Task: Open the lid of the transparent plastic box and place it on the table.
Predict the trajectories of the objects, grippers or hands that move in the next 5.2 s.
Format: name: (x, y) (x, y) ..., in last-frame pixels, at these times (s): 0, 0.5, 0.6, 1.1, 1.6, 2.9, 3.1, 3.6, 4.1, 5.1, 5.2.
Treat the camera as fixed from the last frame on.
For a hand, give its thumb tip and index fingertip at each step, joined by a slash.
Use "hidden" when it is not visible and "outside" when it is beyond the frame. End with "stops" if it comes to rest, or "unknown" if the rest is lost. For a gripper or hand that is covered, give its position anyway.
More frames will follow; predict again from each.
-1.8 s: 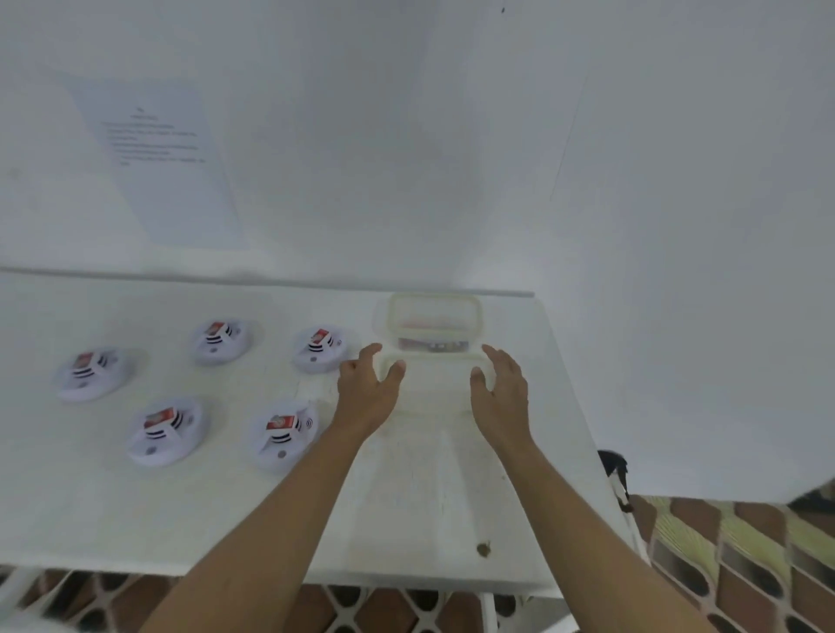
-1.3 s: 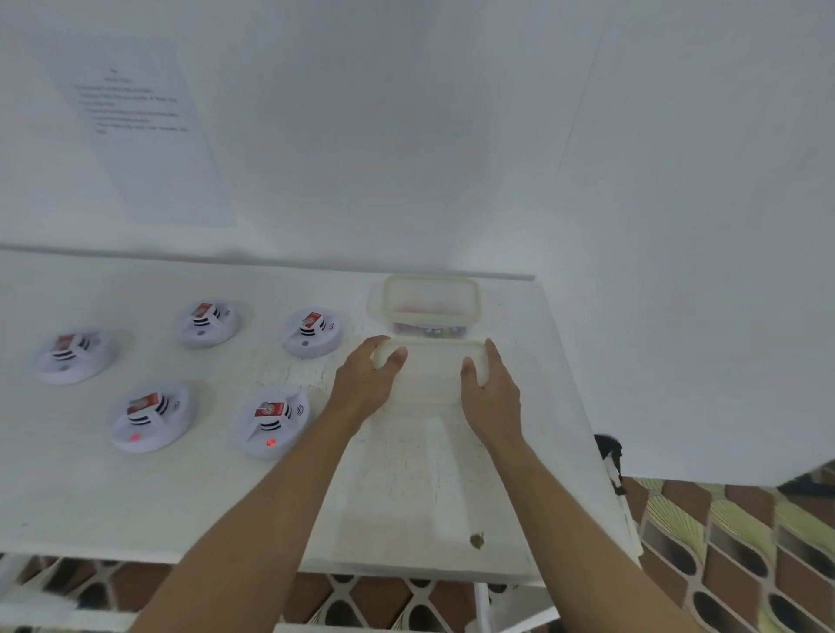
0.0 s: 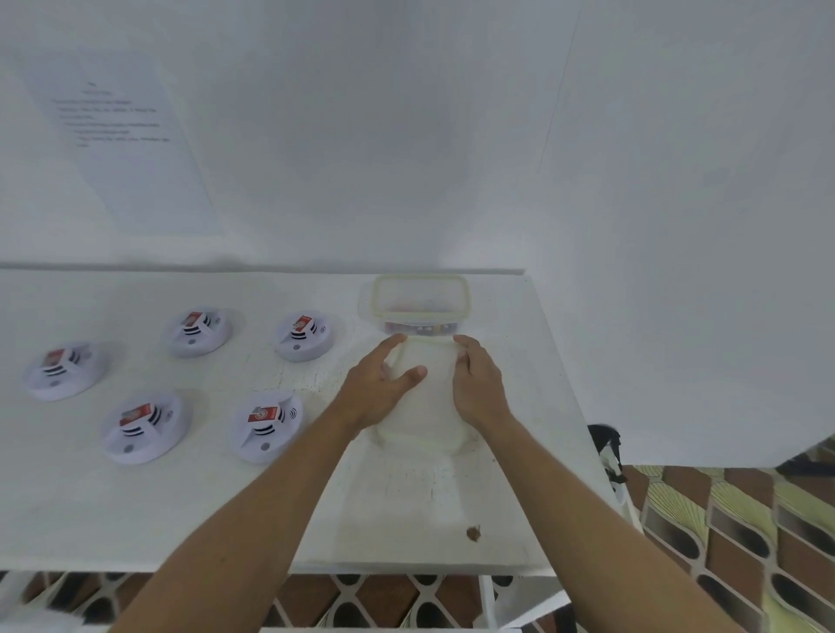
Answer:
clear lid with green rim: (425, 392) (428, 399) (428, 399) (425, 383) (422, 381) (418, 386) (418, 385) (426, 388) (428, 370) (428, 380) (427, 414)
empty clear plastic box: (425, 402) (428, 410) (428, 410) (425, 395) (422, 391) (418, 396) (418, 395) (425, 398) (428, 383) (420, 377) (420, 377)
left hand: (425, 364)/(405, 334) (425, 363)/(406, 339) (419, 359)/(389, 346) (409, 357)/(389, 332) (409, 357)/(394, 339) (423, 345)/(410, 329) (419, 344)/(404, 325) (431, 349)/(416, 327) (401, 342)/(369, 354) (342, 371)/(354, 369) (331, 402)/(351, 409)
right hand: (468, 352)/(458, 336) (457, 355)/(452, 344) (459, 362)/(455, 352) (458, 359)/(459, 355) (457, 359)/(458, 355) (454, 345)/(451, 333) (453, 345)/(450, 333) (469, 351)/(465, 332) (471, 351)/(488, 355) (526, 376)/(504, 370) (529, 395)/(499, 401)

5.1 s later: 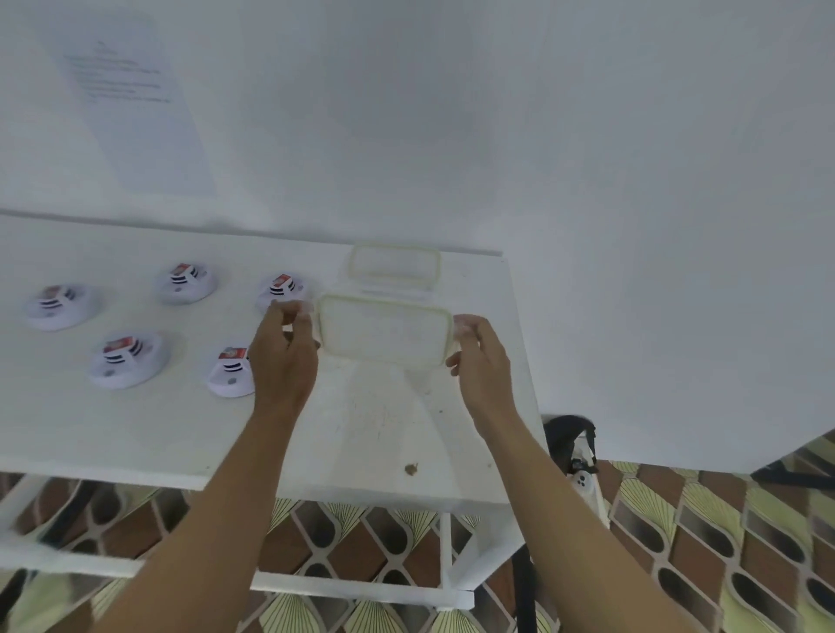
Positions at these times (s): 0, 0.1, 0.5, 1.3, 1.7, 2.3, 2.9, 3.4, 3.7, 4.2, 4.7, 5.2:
clear lid with green rim: (385, 332) (382, 362) (380, 410) (377, 418) stops
clear box of batteries: (394, 283) (394, 283) (394, 283) (394, 283) (394, 283) (390, 279) (395, 276) (397, 270) (396, 270) (395, 270) (401, 266) (401, 264)
left hand: (300, 311)/(312, 311) (288, 338)/(306, 346) (321, 403)/(315, 379) (319, 322)/(321, 306) (359, 254)/(355, 246) (374, 241)/(369, 245) (399, 245)/(387, 239) (398, 233)/(376, 225) (394, 229)/(383, 226) (400, 235)/(393, 221) (390, 236)/(362, 237) (391, 237)/(371, 230)
right hand: (468, 329)/(449, 322) (469, 347)/(442, 350) (427, 419)/(432, 378) (407, 339)/(411, 319) (423, 258)/(427, 244) (421, 246)/(430, 249) (428, 234)/(441, 232) (421, 238)/(425, 238) (422, 238)/(421, 235) (417, 234)/(424, 238) (435, 239)/(439, 238) (434, 240)/(436, 239)

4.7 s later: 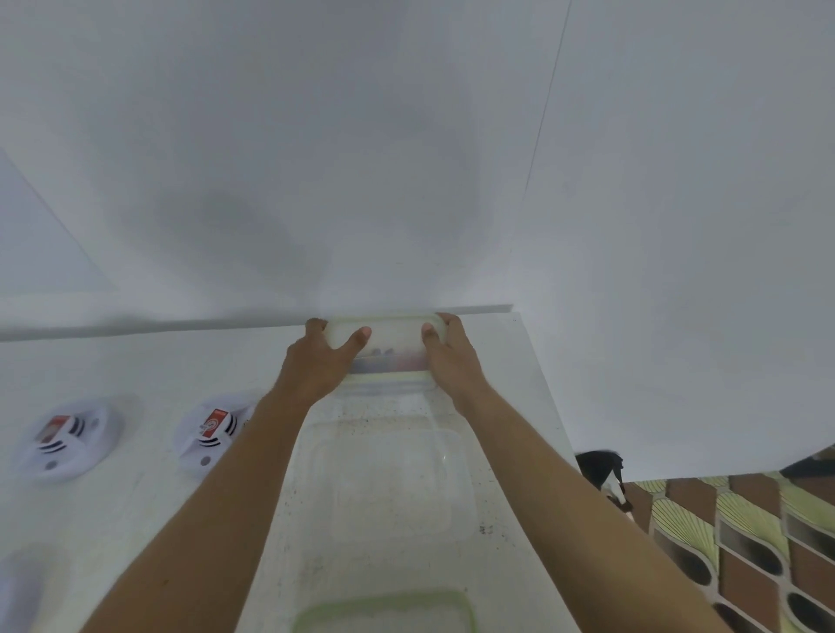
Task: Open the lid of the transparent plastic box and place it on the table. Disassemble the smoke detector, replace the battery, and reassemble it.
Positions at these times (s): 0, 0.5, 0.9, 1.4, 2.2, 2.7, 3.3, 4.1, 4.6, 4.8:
clear lid with green rim: (386, 346) (385, 345) (384, 348) (383, 352) (385, 352) (386, 347) (364, 437) outside outside outside
left hand: (366, 328)/(326, 324) (367, 328)/(337, 313) (378, 326)/(343, 325) (375, 320)/(350, 308) (370, 317)/(341, 313) (351, 328)/(324, 365) (252, 415)/(263, 408) outside outside outside
right hand: (430, 322)/(433, 314) (428, 323)/(429, 314) (432, 314)/(445, 308) (412, 320)/(425, 302) (421, 326)/(427, 308) (440, 330)/(450, 322) (470, 390)/(450, 374) outside/(461, 601) outside/(447, 592) outside

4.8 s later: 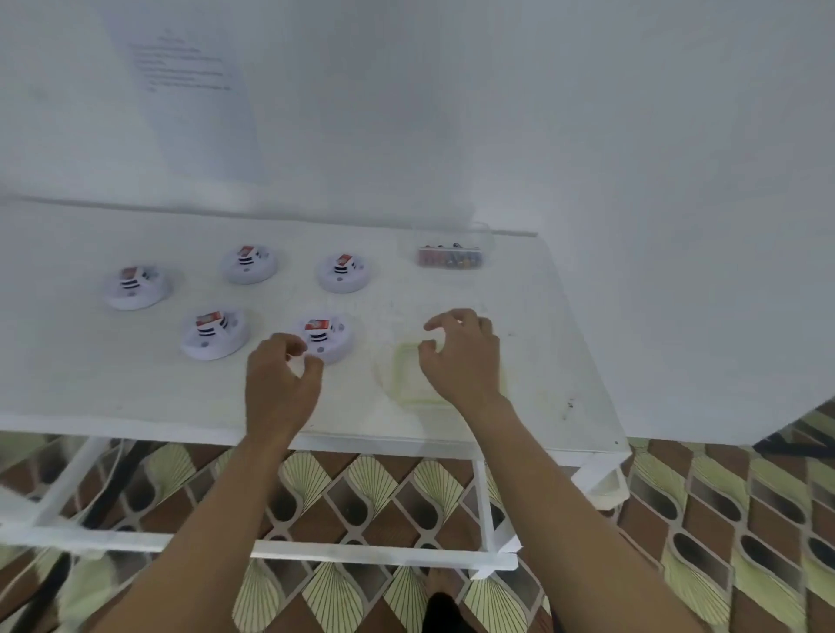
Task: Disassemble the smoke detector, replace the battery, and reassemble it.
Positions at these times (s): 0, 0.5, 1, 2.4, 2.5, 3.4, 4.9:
white round smoke detector: (322, 335) (312, 337) (326, 319) (347, 285) (353, 280) (310, 302) (470, 259)
white mounting plate: hidden hidden hidden (326, 282) (310, 287) (297, 338) (297, 338)
blue and yellow battery: hidden hidden hidden hidden (368, 283) (319, 324) (440, 258)
blue and yellow battery: hidden hidden hidden hidden (357, 276) (309, 309) (457, 260)
left hand: (312, 359)/(305, 348) (282, 383)/(263, 374) (282, 362)/(269, 349) (329, 301)/(316, 277) (314, 304)/(299, 283) (286, 284)/(300, 280) (436, 241)/(429, 237)
right hand: (431, 344)/(428, 327) (308, 358)/(311, 307) (316, 347)/(308, 292) (358, 320)/(338, 268) (358, 314)/(346, 259) (315, 288)/(322, 274) (485, 240)/(481, 228)

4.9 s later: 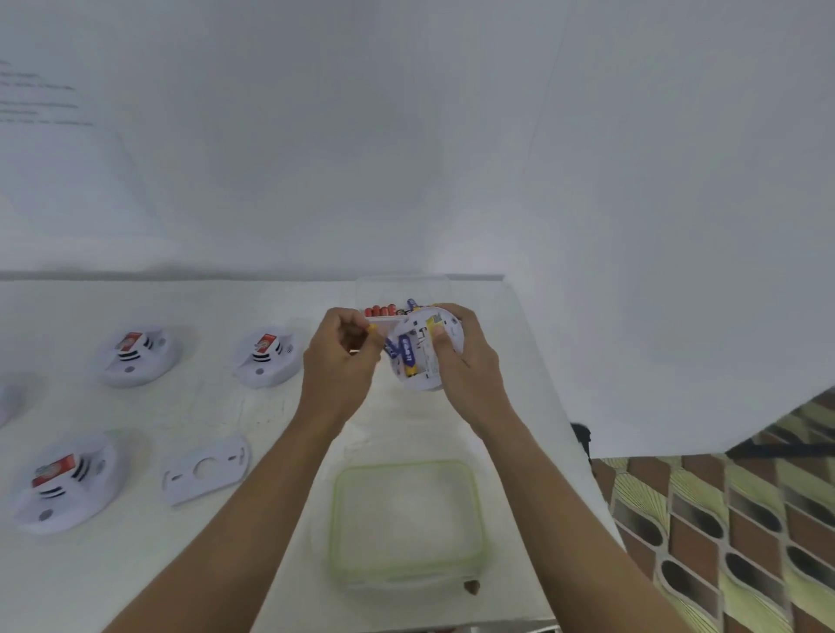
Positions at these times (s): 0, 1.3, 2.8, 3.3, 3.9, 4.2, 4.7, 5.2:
white round smoke detector: (425, 347) (455, 343) (468, 324) (460, 295) (464, 293) (462, 296) (455, 292) (464, 286)
blue and yellow battery: (386, 345) (446, 397) stops
blue and yellow battery: (407, 354) (438, 359) (440, 406) stops
red battery: hidden hidden hidden hidden (404, 278) (439, 278) (447, 293) (453, 284)
left hand: (378, 330)/(368, 328) (435, 370)/(440, 366) (409, 332)/(413, 339) (397, 311)/(392, 304) (409, 287)/(415, 285) (443, 285)/(434, 278) (446, 278)/(441, 277) (438, 286)/(451, 283)
right hand: (442, 326)/(436, 308) (467, 321)/(458, 307) (486, 305)/(482, 292) (475, 276)/(473, 266) (480, 275)/(476, 266) (477, 276)/(474, 268) (471, 271)/(467, 261) (480, 266)/(474, 257)

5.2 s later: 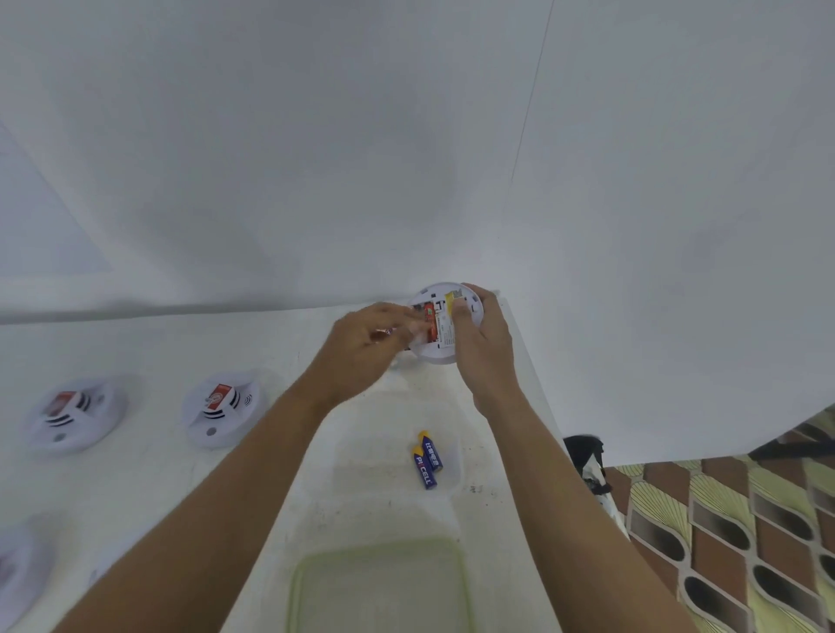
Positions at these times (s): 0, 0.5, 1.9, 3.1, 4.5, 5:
white round smoke detector: (445, 322) (446, 326) (390, 368) (167, 467) (144, 499) (147, 500)
white mounting plate: (115, 561) (115, 561) (115, 561) (115, 561) (102, 488) (117, 505)
red battery: (431, 322) (436, 326) (374, 365) (147, 472) (126, 526) (124, 499)
red battery: hidden hidden (360, 370) (129, 484) (109, 535) (115, 508)
left hand: (412, 326)/(428, 322) (346, 346)/(349, 344) (371, 396)/(373, 370) (96, 493)/(103, 442) (66, 456)/(64, 482) (122, 546)/(119, 466)
right hand: (462, 298)/(456, 286) (465, 303)/(460, 292) (408, 336)/(403, 322) (169, 548)/(172, 422) (145, 584)/(150, 450) (151, 577)/(152, 443)

